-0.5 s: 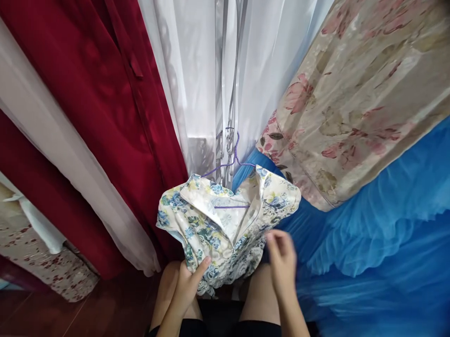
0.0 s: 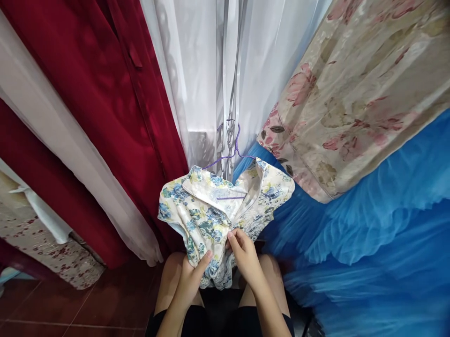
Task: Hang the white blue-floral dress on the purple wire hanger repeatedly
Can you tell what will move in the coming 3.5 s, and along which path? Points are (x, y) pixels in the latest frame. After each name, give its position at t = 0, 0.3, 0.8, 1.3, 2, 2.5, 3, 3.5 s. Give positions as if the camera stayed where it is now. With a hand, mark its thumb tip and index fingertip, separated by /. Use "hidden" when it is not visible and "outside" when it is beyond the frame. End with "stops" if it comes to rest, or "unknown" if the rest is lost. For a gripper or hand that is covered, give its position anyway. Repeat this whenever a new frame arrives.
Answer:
white blue-floral dress: (221, 217) (225, 216) (240, 206) (230, 209) (232, 204) (229, 197) (245, 222) (268, 246)
left hand: (215, 249)/(213, 239) (217, 249)/(212, 239) (234, 240)/(235, 245) (235, 236)/(238, 233) (230, 176)/(231, 180) (176, 160)/(180, 164) unknown
right hand: (230, 233)/(230, 244) (229, 234)/(230, 242) (235, 230)/(241, 242) (241, 172)/(242, 180) (233, 182)/(237, 187) (233, 202)/(239, 209) (263, 225)/(265, 231) (263, 248)/(261, 257)

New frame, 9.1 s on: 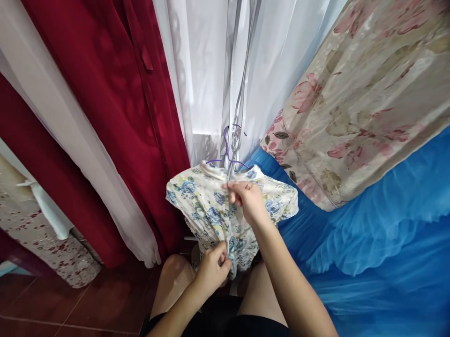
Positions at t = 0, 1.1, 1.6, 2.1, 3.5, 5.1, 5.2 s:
white blue-floral dress: (229, 213) (227, 205) (240, 245) (268, 248) (229, 209) (231, 216) (227, 217)
purple wire hanger: (228, 167) (228, 167) (228, 167) (228, 167) (228, 167) (246, 154) (241, 159)
left hand: (226, 261)/(227, 263) (166, 186)/(166, 194) (243, 226)/(244, 232) unknown
right hand: (229, 187)/(231, 198) (229, 218)/(226, 225) (236, 253)/(238, 246) (292, 219)/(300, 222) (260, 175)/(253, 179) (309, 182)/(303, 185) (307, 183)/(301, 187)

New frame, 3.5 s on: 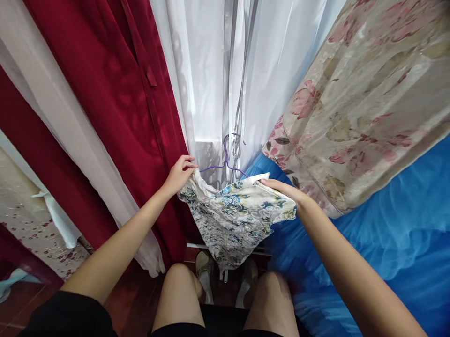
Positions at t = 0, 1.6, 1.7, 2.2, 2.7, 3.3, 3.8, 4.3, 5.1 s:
white blue-floral dress: (232, 217) (233, 224) (230, 225) (228, 230) (225, 229) (234, 228) (236, 221) (237, 225) (245, 227)
purple wire hanger: (226, 173) (246, 163) (241, 168) (241, 180) stops
left hand: (193, 167)/(193, 161) (181, 210)/(197, 203) (192, 221)/(195, 212) unknown
right hand: (261, 182)/(255, 186) (312, 189)/(306, 191) (309, 190)/(304, 193) (253, 243)/(249, 252) (231, 238)/(234, 245) (233, 250)/(236, 262) (247, 206)/(246, 216) (252, 192)/(252, 200) (259, 230)/(258, 237)

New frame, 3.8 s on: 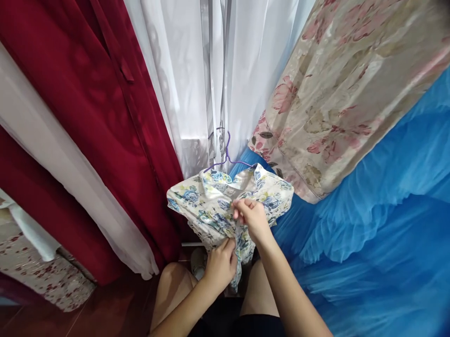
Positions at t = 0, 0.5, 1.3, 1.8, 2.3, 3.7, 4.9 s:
white blue-floral dress: (225, 215) (224, 219) (234, 221) (261, 231) (244, 265) (230, 224) (214, 224)
left hand: (231, 254)/(237, 248) (224, 191)/(227, 185) unknown
right hand: (234, 200)/(233, 209) (237, 186)/(237, 193) (247, 222)/(246, 229) (237, 249)/(243, 257) (271, 240)/(273, 240) (279, 195)/(274, 188) (269, 184)/(253, 193)

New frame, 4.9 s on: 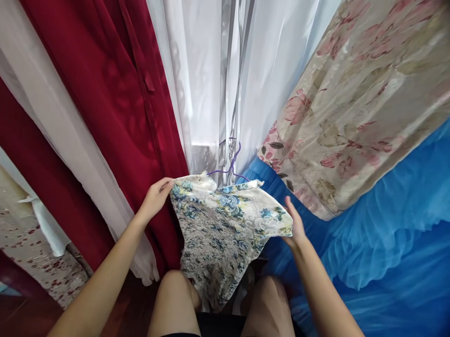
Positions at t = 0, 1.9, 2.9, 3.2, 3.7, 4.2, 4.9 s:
white blue-floral dress: (221, 232) (216, 239) (223, 225) (221, 224) (219, 225) (228, 226) (265, 290)
right hand: (281, 196)/(263, 203) (247, 262)/(244, 259) (231, 231)/(232, 238) (226, 191)/(226, 195) (227, 203)/(230, 207) (236, 236)/(238, 242) (268, 255)/(269, 263)

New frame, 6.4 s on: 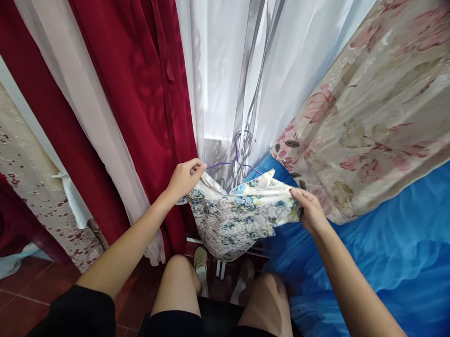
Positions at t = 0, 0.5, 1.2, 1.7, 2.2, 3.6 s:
white blue-floral dress: (232, 213) (178, 260) (217, 254) (234, 221) (232, 232) (242, 217)
purple wire hanger: (236, 171) (167, 183) (228, 205) (254, 161) (255, 172) (255, 172)
left hand: (205, 166)/(205, 171) (178, 157)/(191, 170) (258, 187)/(265, 192) (174, 198)/(197, 196) (209, 248)/(206, 239) (242, 254)/(249, 252)
right hand: (291, 189)/(287, 192) (248, 213)/(236, 204) (296, 224)/(286, 227) (318, 191)/(311, 194) (318, 234)/(326, 231) (260, 191)/(258, 196)

